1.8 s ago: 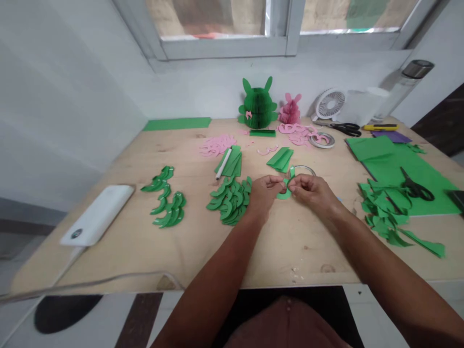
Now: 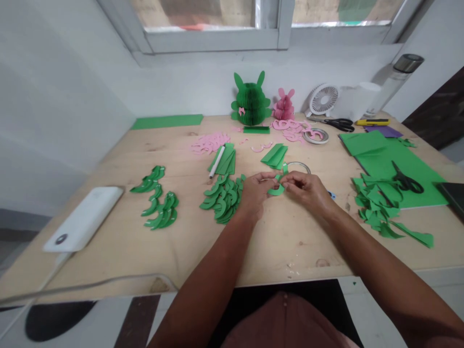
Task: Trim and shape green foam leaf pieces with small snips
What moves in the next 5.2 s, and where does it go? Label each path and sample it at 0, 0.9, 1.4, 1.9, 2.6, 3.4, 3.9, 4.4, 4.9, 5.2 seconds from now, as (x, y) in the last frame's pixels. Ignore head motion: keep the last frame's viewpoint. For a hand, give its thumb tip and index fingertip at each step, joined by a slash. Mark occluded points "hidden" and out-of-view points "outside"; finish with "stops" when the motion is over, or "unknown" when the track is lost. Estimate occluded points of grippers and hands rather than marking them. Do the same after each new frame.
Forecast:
left hand: (280, 181)/(277, 178) (278, 181)/(276, 175) (278, 181)/(276, 176) (280, 180)/(276, 176) (280, 181)/(274, 174) (278, 181)/(272, 172) (279, 181)/(273, 172) (278, 181)/(272, 171) stops

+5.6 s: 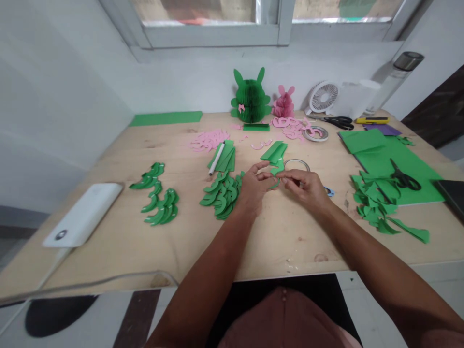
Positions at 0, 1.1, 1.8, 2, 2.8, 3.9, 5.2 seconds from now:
curved green leaf cutout: (276, 175) (278, 174) (280, 171) (280, 173) (283, 175) (289, 172) (286, 168)
left hand: (280, 180)/(270, 164) (282, 180)/(269, 163) (283, 177)/(276, 166) (281, 174)/(278, 171) (283, 174)/(280, 178) (292, 183)/(286, 168) (285, 182)/(281, 173)
right hand: (285, 181)/(275, 178) (288, 180)/(279, 175) (282, 178)/(284, 185) (282, 180)/(283, 185) (285, 175)/(288, 184) (290, 171)/(290, 171) (296, 167)/(292, 169)

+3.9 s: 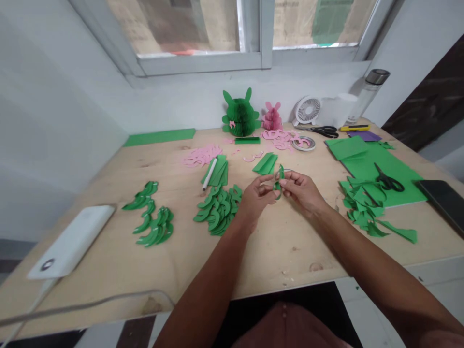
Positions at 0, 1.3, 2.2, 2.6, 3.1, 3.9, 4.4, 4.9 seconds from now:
curved green leaf cutout: (278, 183) (275, 179) (269, 175) (268, 173) (266, 173) (269, 173) (283, 176) (292, 181)
small blue-handled snips: hidden hidden (296, 188) (296, 188) (297, 187) (298, 187) (303, 187) (309, 185)
left hand: (282, 193)/(276, 179) (275, 192)/(271, 184) (269, 186)/(267, 186) (266, 184)/(264, 184) (268, 184)/(265, 184) (270, 185)/(270, 183) (277, 190)/(280, 190) (279, 194)/(285, 194)
right hand: (278, 182)/(279, 181) (283, 177)/(281, 180) (287, 176)/(287, 181) (299, 178)/(296, 179) (296, 184)/(295, 184) (298, 190)/(298, 185) (302, 193)/(300, 184) (305, 188)/(301, 185)

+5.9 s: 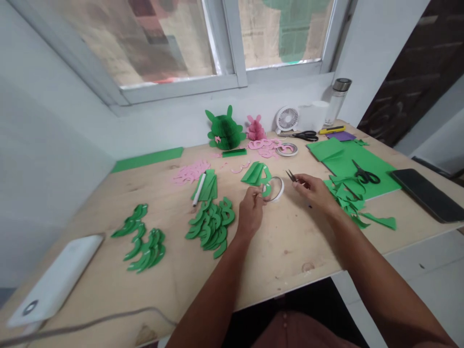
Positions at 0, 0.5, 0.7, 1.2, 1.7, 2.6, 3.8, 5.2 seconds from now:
curved green leaf cutout: (266, 183) (256, 181) (255, 182) (255, 182) (256, 183) (256, 183) (249, 180) (260, 193)
thin white tape roll: (273, 189) (264, 185) (263, 185) (264, 185) (264, 185) (264, 187) (280, 188) (280, 188)
small blue-handled snips: (297, 182) (278, 194) (277, 194) (279, 195) (278, 195) (280, 194) (274, 200) (276, 203)
left hand: (261, 195)/(263, 194) (254, 191)/(254, 190) (254, 191)/(253, 190) (254, 191)/(254, 191) (254, 191)/(254, 192) (255, 192)/(254, 192) (256, 191)/(254, 191) (263, 200)/(263, 197)
right hand: (293, 184)/(291, 180) (280, 201)/(271, 191) (278, 203)/(269, 190) (279, 201)/(268, 190) (279, 201)/(268, 190) (279, 198)/(269, 191) (277, 206)/(267, 196) (277, 211)/(264, 200)

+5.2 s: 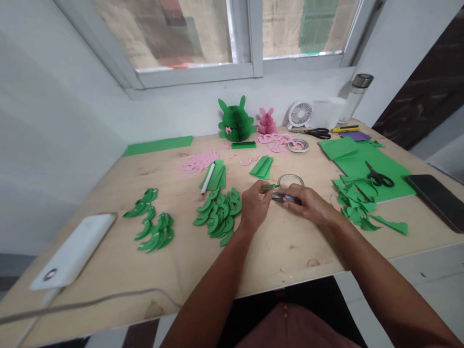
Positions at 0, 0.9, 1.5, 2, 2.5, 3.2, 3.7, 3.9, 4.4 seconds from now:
curved green leaf cutout: (270, 187) (262, 177) (263, 181) (266, 182) (267, 181) (279, 182) (281, 179) stops
small blue-handled snips: (286, 198) (298, 183) (296, 183) (296, 183) (296, 183) hidden hidden hidden hidden
left hand: (272, 194)/(273, 191) (274, 192)/(267, 189) (278, 193)/(269, 190) (281, 195)/(273, 191) (276, 191)/(273, 191) (280, 199)/(281, 196) stops
right hand: (286, 206)/(273, 194) (299, 187)/(295, 180) (281, 197)/(281, 197) (284, 198)/(283, 199) (284, 200)/(284, 201) (285, 195)/(285, 197) stops

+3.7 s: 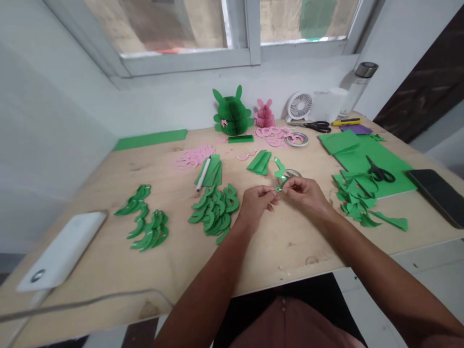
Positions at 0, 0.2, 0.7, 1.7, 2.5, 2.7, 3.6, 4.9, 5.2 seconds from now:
left hand: (278, 194)/(278, 194) (278, 195)/(279, 194) (279, 196)/(280, 194) (280, 195)/(281, 194) (277, 194)/(279, 195) (276, 192)/(277, 193) (279, 192)/(279, 194) (278, 192)/(277, 185) (282, 195)/(281, 185)

